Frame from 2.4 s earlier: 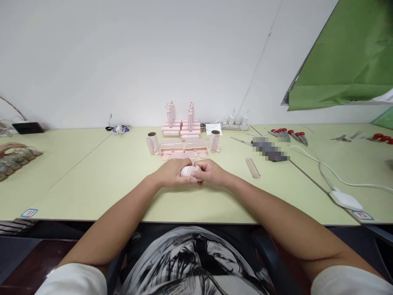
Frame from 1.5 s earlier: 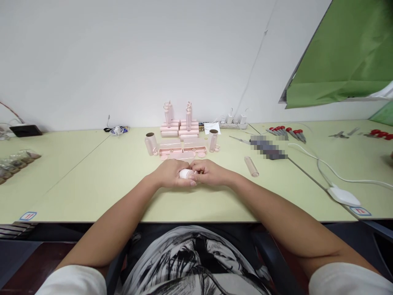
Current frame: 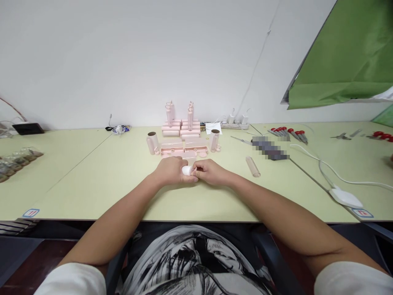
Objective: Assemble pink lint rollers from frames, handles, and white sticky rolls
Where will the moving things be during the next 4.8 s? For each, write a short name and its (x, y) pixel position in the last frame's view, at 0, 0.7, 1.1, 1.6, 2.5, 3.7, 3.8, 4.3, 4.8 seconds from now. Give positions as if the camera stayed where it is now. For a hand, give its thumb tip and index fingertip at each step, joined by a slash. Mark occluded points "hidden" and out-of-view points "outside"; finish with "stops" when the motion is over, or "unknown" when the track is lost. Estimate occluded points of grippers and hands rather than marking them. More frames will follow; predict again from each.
pink lint roller head with white roll: (187, 170) (187, 169) (187, 168) (190, 168) (190, 167) (184, 161) (183, 161) (177, 158) (177, 158)
translucent pink handle: (253, 166) (253, 166) (253, 166) (253, 166) (253, 166) (254, 168) (254, 168) (214, 154) (211, 154)
left hand: (196, 179)/(183, 173) (195, 177)/(183, 171) (196, 178)/(183, 170) (194, 175)/(187, 166) (195, 175)/(187, 166) (192, 156)/(187, 157) (191, 155)/(186, 156) (179, 143)/(179, 151) (181, 143)/(180, 151)
right hand: (191, 174)/(193, 176) (191, 172)/(190, 170) (190, 171)/(186, 163) stops

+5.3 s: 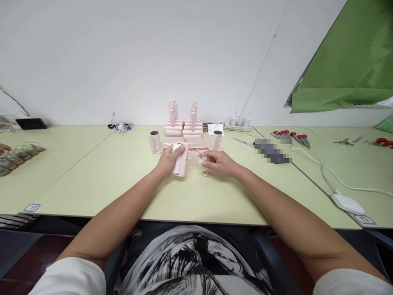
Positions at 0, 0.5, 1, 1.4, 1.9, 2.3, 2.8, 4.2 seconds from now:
pink lint roller head with white roll: (181, 159) (182, 162) (182, 162) (183, 163) (185, 165) (183, 159) (178, 156) (198, 165)
translucent pink handle: (204, 158) (200, 166) (199, 165) (200, 166) (201, 166) (201, 156) (198, 153) (215, 153)
pink handle cap with hanging ring: (205, 173) (205, 173) (205, 173) (205, 173) (205, 173) (205, 173) (204, 171) (228, 142)
left hand: (185, 146)/(183, 153) (188, 149)/(184, 156) (190, 154)/(186, 155) (191, 154)/(187, 153) (194, 157)/(189, 154) (191, 153)/(185, 150) (186, 149)/(181, 149) (205, 166)/(204, 165)
right hand: (202, 163)/(202, 163) (198, 171)/(198, 168) (196, 169)/(195, 166) (196, 170)/(195, 167) (196, 170)/(195, 169) (207, 149)/(205, 156) (206, 176)/(206, 174) (229, 132)/(228, 139)

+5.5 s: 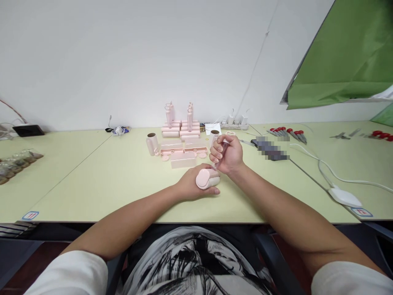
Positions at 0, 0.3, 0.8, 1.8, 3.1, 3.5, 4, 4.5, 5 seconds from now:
pink lint roller head with white roll: (208, 179) (208, 182) (204, 176) (199, 149) (190, 155) (193, 154) (149, 121) (130, 134) (135, 129)
translucent pink handle: (221, 155) (220, 156) (216, 155) (222, 147) (211, 153) (212, 149) (144, 92) (129, 120) (129, 118)
pink handle cap with hanging ring: (228, 139) (226, 141) (221, 140) (244, 144) (230, 152) (230, 145) (137, 61) (127, 108) (124, 108)
left hand: (220, 194)/(215, 171) (221, 197)/(214, 170) (218, 190)/(214, 175) (186, 168)/(186, 155) (190, 156)/(189, 151) (198, 172)/(192, 147) (153, 129)/(137, 117) (136, 136)/(125, 134) (140, 131)/(132, 131)
right hand: (223, 136)/(224, 143) (221, 136)/(223, 144) (218, 135)/(217, 142) (216, 143)/(215, 145) (204, 151)/(200, 152) (210, 143)/(204, 148) (200, 155)/(195, 152) (189, 170)/(187, 169) (188, 179)/(185, 181)

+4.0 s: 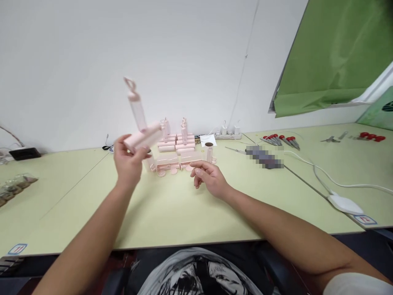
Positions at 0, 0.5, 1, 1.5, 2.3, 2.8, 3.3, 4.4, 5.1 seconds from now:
pink lint roller head with white roll: (144, 139) (127, 151) (132, 145) (136, 143) (139, 144) (139, 142) (141, 142) hidden (138, 146)
translucent pink handle: (138, 113) (126, 137) (126, 135) (131, 133) (135, 132) (135, 131) (136, 131) hidden (135, 135)
pink handle cap with hanging ring: (131, 88) (124, 126) (121, 126) (127, 125) (132, 123) stops
white sticky roll: (149, 157) (149, 157) (149, 157) (149, 157) (149, 157) (149, 157) (149, 157) (145, 141) (191, 176)
left hand: (148, 147)/(132, 137) (133, 152)/(122, 151) (137, 147)/(129, 147) (139, 146)/(130, 144) (133, 145)/(126, 139) (141, 136)/(133, 135) (139, 139)/(133, 136) (147, 137)/(146, 129) (174, 165)/(173, 168)
right hand: (195, 170)/(190, 167) (186, 185)/(184, 183) (185, 194)/(183, 196) (185, 193)/(184, 197) (186, 193)/(185, 199) (186, 192)/(185, 198) (186, 192)/(185, 197) (188, 182)/(186, 180) (188, 182)/(186, 171)

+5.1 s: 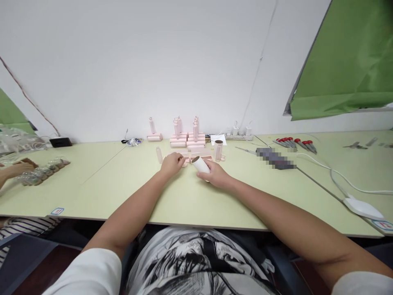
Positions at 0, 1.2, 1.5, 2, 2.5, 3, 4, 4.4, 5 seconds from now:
round pink end cap: (184, 164) (189, 156) (192, 158) (191, 159) (189, 161) (188, 163) (192, 166) (192, 165) (191, 162)
left hand: (185, 158)/(183, 161) (192, 154)/(189, 158) (193, 153)/(197, 151) (193, 154)/(195, 156) (192, 158)/(190, 159) (192, 161)/(189, 159) (197, 161)/(200, 164) (197, 160)/(200, 160) (200, 167)/(198, 153)

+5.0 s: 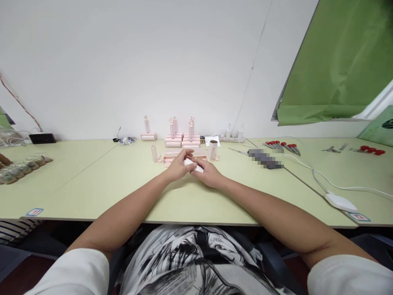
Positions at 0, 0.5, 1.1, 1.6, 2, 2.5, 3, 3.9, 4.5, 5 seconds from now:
white sticky roll: (193, 166) (198, 160) (195, 163) (197, 165) (199, 165) (199, 169) (197, 174) (201, 165) (200, 169) (200, 170)
round pink end cap: (186, 161) (192, 154) (189, 157) (194, 156) (197, 155) (195, 159) (194, 162) (201, 153) (198, 156) (196, 157)
round pink end cap: hidden hidden (167, 164) (178, 172) (183, 174) (188, 172) (189, 174) (192, 175) (192, 169) (190, 169)
left hand: (195, 165)/(194, 152) (194, 158)/(184, 142) (167, 141)/(165, 147) (177, 177)/(175, 175) (186, 177)/(182, 171) (189, 175)/(189, 172) (193, 180)/(192, 176) (193, 181)/(190, 181) (195, 166)/(194, 168) (195, 165)/(194, 173)
right hand: (191, 172)/(187, 162) (194, 163)/(194, 155) (193, 167)/(195, 151) (194, 166)/(197, 150) (194, 165)/(198, 149) (194, 166)/(194, 156) (192, 169)/(191, 160) (198, 160)/(200, 151) (196, 163)/(196, 154) (195, 164)/(195, 155)

